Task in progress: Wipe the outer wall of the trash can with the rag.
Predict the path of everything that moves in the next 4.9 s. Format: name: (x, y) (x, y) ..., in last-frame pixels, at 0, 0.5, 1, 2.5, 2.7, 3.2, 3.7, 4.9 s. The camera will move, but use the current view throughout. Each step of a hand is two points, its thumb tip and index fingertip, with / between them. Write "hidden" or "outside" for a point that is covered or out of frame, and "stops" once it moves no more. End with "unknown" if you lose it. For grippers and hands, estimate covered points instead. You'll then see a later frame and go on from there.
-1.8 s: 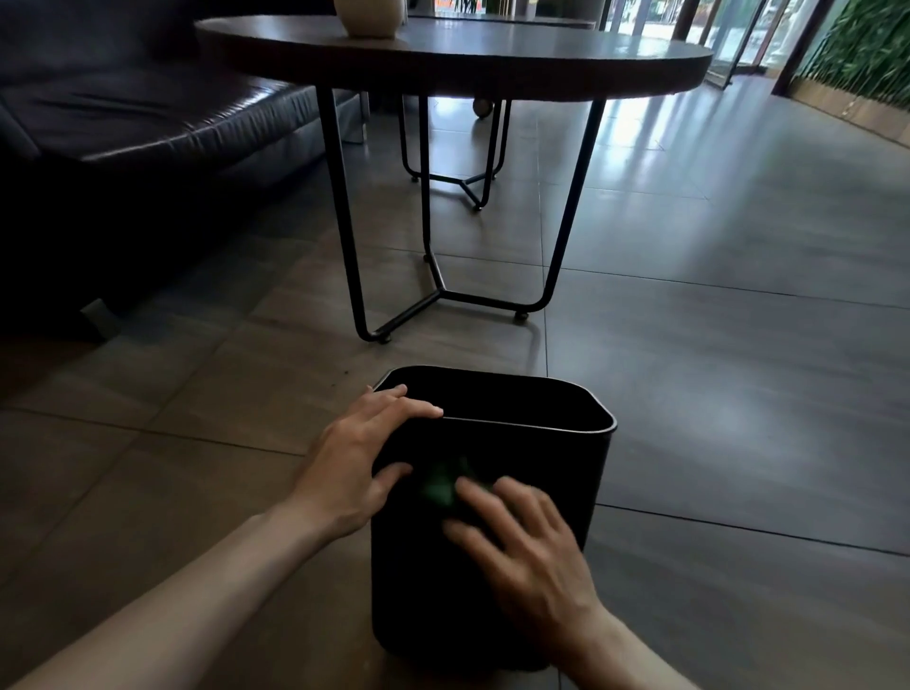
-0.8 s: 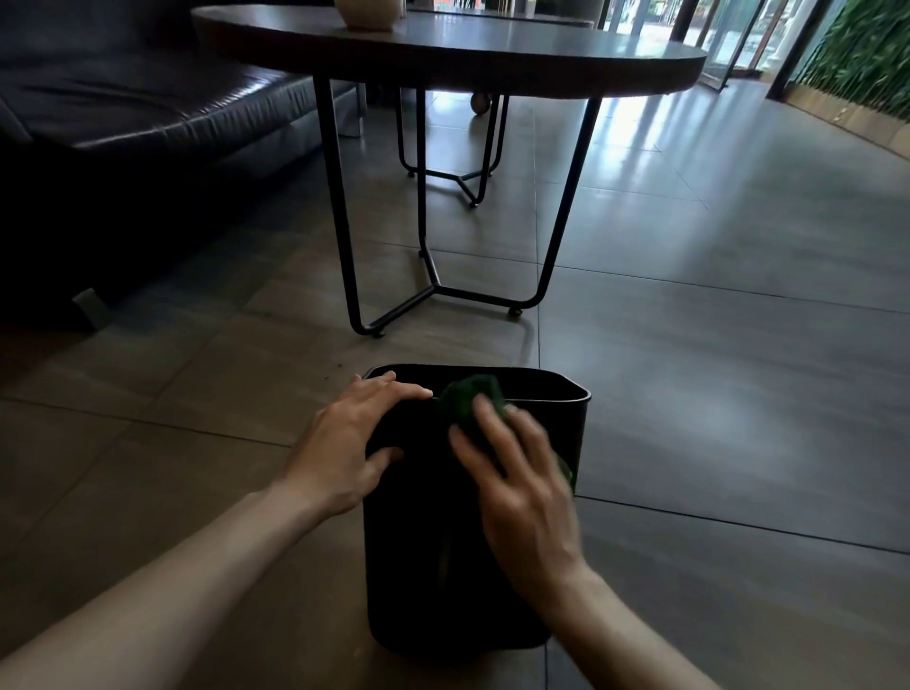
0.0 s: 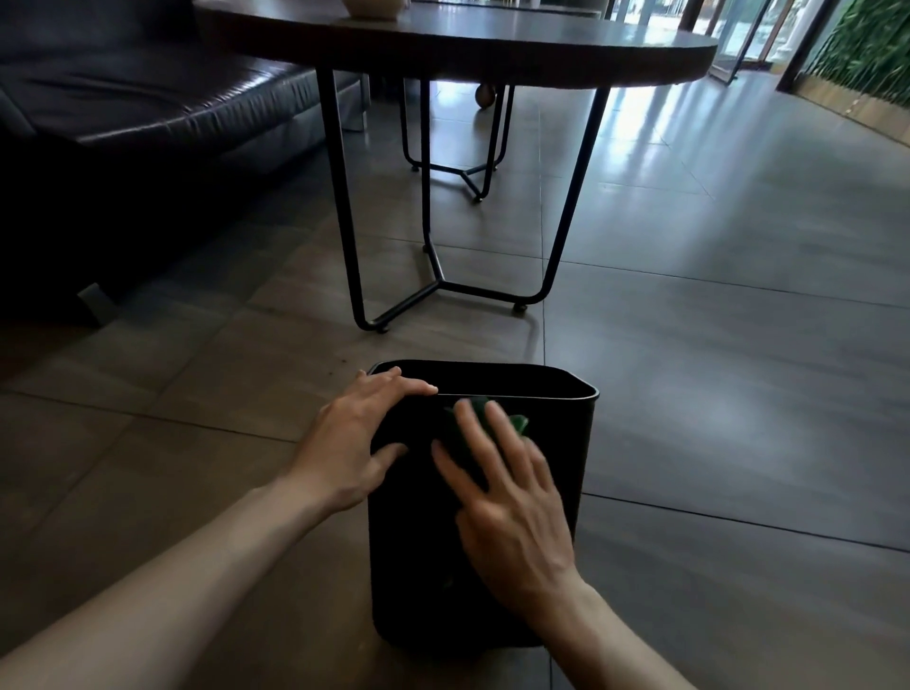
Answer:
black trash can: (472, 505) (474, 503) (477, 499) (477, 494) (477, 498) (472, 505) (447, 516) (460, 523)
green rag: (483, 427) (483, 400) (471, 476) (482, 490) (495, 594) (665, 375) (586, 448) (482, 413)
left hand: (403, 446)/(433, 386) (404, 444)/(434, 381) (407, 441)/(434, 377) (407, 437)/(431, 377) (407, 443)/(432, 383) (394, 448)/(421, 391) (333, 462)/(360, 405) (431, 392)/(471, 347)
right hand: (470, 496)/(441, 441) (483, 448)/(459, 411) (467, 519)/(438, 507) (467, 543)/(441, 527) (477, 611)/(457, 567) (704, 379)/(655, 335) (589, 435)/(545, 424) (499, 447)/(495, 389)

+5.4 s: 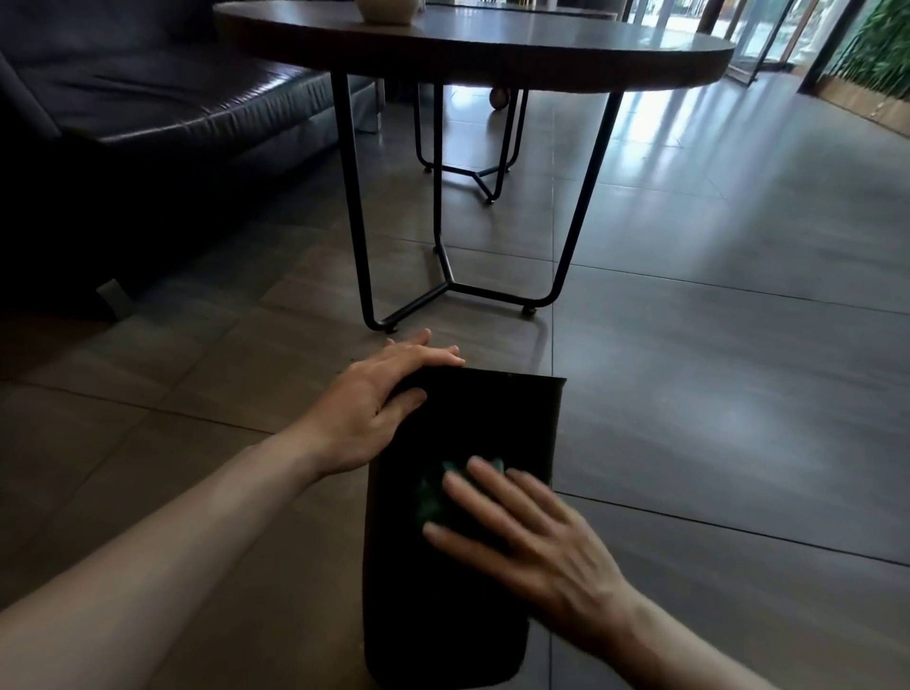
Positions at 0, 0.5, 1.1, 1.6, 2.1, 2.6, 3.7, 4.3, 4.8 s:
green rag: (448, 495) (457, 571) (430, 548) (456, 399) (466, 429) (456, 452) (453, 591) (458, 604) (435, 553)
left hand: (419, 390)/(457, 359) (406, 389)/(442, 356) (407, 389)/(448, 356) (410, 388)/(442, 354) (415, 394)/(453, 362) (409, 395)/(446, 361) (393, 399)/(429, 366) stops
right hand: (479, 539)/(437, 512) (451, 639)/(404, 611) (452, 601)/(411, 587) (483, 449)/(460, 399) (474, 501)/(451, 444) (492, 509)/(454, 480) (469, 635)/(429, 617) (476, 657)/(441, 633) (438, 623)/(408, 616)

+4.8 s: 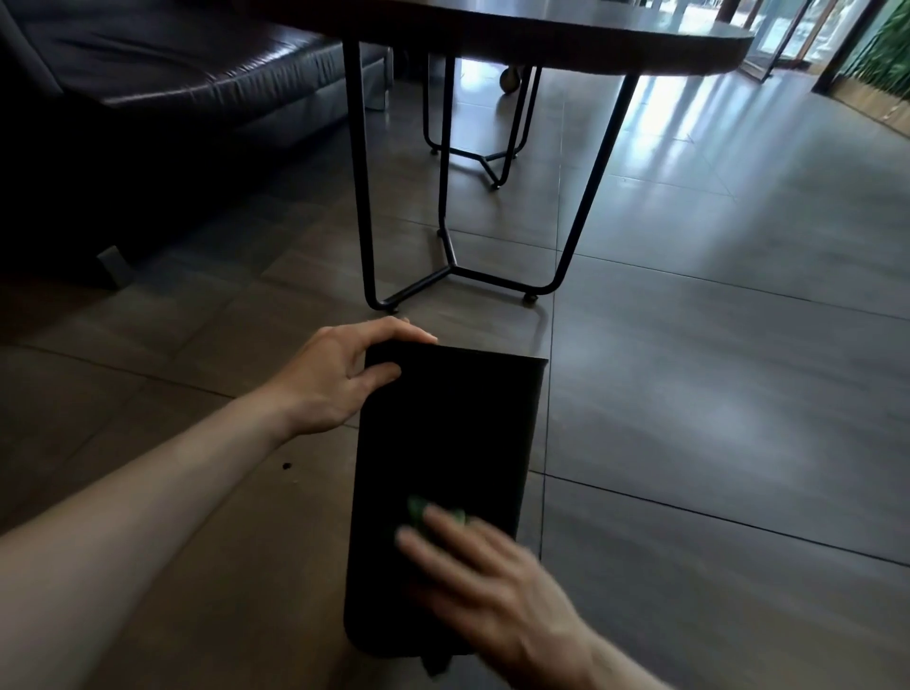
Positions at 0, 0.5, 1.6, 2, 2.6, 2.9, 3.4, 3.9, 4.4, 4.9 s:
black trash can: (444, 498) (445, 504) (449, 500) (449, 508) (444, 501) (451, 501) (457, 479) (445, 486) (459, 491) (468, 506)
green rag: (431, 524) (431, 407) (505, 381) (419, 601) (444, 549) (493, 367) (489, 512) (497, 514) (583, 393) (586, 422)
left hand: (394, 371)/(433, 342) (409, 370)/(448, 344) (402, 370)/(440, 337) (403, 374)/(444, 344) (395, 372)/(436, 341) (409, 376)/(448, 340) (458, 459)/(474, 340) (434, 456)/(446, 330) (457, 478)/(473, 347) (458, 461)/(484, 354)
right hand: (432, 589)/(403, 581) (442, 476)/(413, 453) (531, 426)/(507, 391) (430, 670)/(401, 657) (456, 606)/(419, 598) (504, 427)/(482, 388) (495, 578)/(479, 564) (492, 570)/(490, 567) (602, 384)/(582, 315) (593, 416)/(548, 358)

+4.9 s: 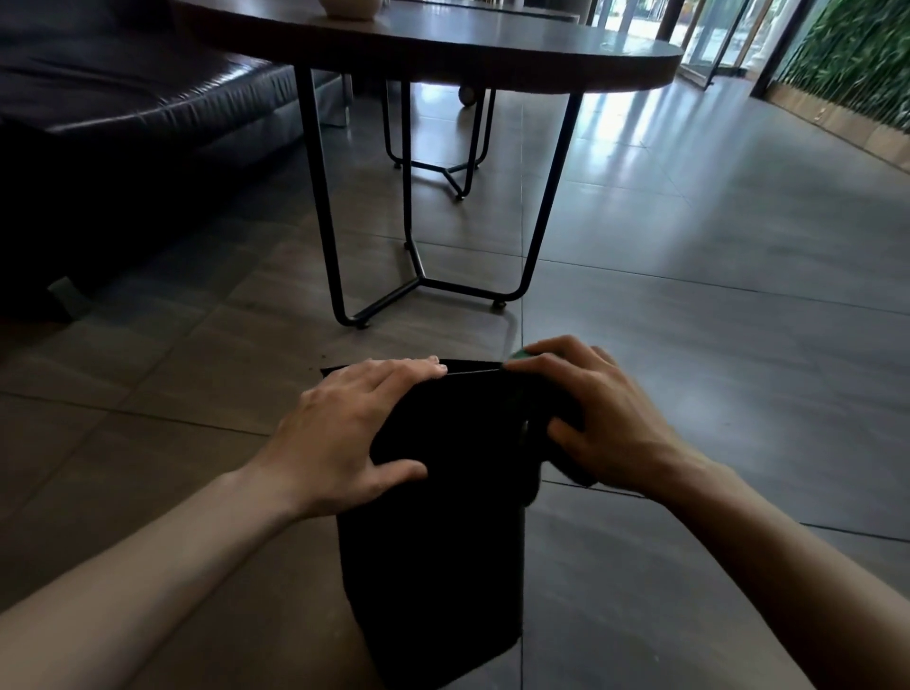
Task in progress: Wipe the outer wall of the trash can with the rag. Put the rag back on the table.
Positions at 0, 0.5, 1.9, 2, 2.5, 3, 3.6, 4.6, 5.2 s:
black trash can: (432, 515) (387, 506) (441, 413) stops
green rag: (547, 424) (569, 434) (558, 380) (559, 379) (552, 329) (475, 363) (489, 366) hidden hidden
left hand: (426, 472)/(444, 365) (360, 388)/(373, 341) (357, 354)/(360, 351) (366, 356)/(358, 337) (410, 321)/(374, 265) (470, 378)/(483, 336) (432, 362)/(454, 344) unknown
right hand: (554, 417)/(508, 365) (579, 428)/(552, 375) (547, 363)/(546, 349) (547, 362)/(548, 347) (528, 342)/(574, 301) (469, 409)/(498, 328) (544, 388)/(524, 359) unknown

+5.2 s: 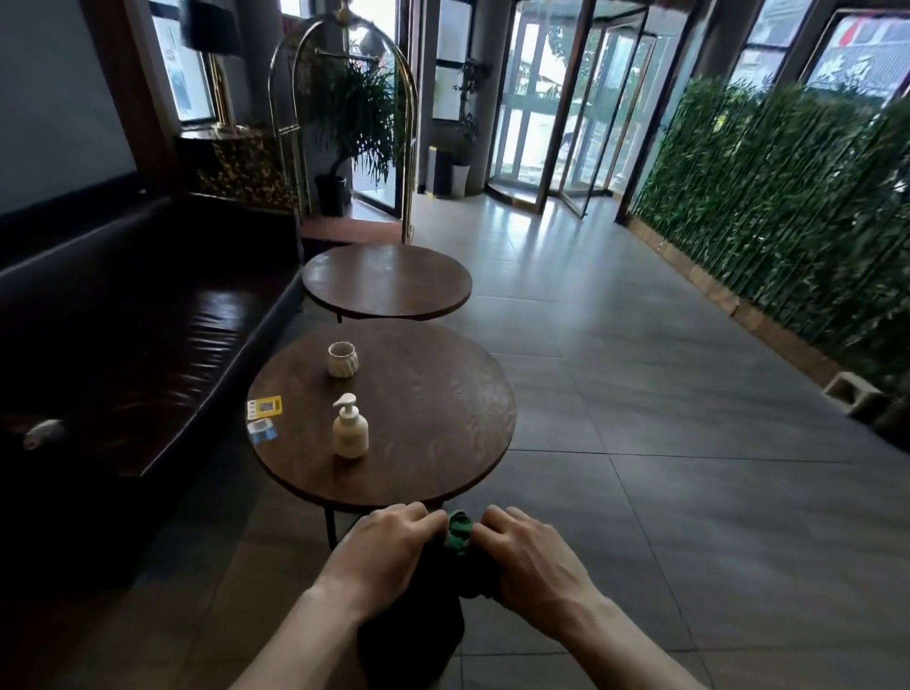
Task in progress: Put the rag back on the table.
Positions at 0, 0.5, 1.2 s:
green rag: (459, 549) (462, 456) (458, 390)
left hand: (427, 540)/(446, 528) (440, 450)/(452, 442) (444, 392)/(451, 385)
right hand: (480, 564)/(469, 540) (477, 466)/(470, 454) (474, 398)/(468, 388)

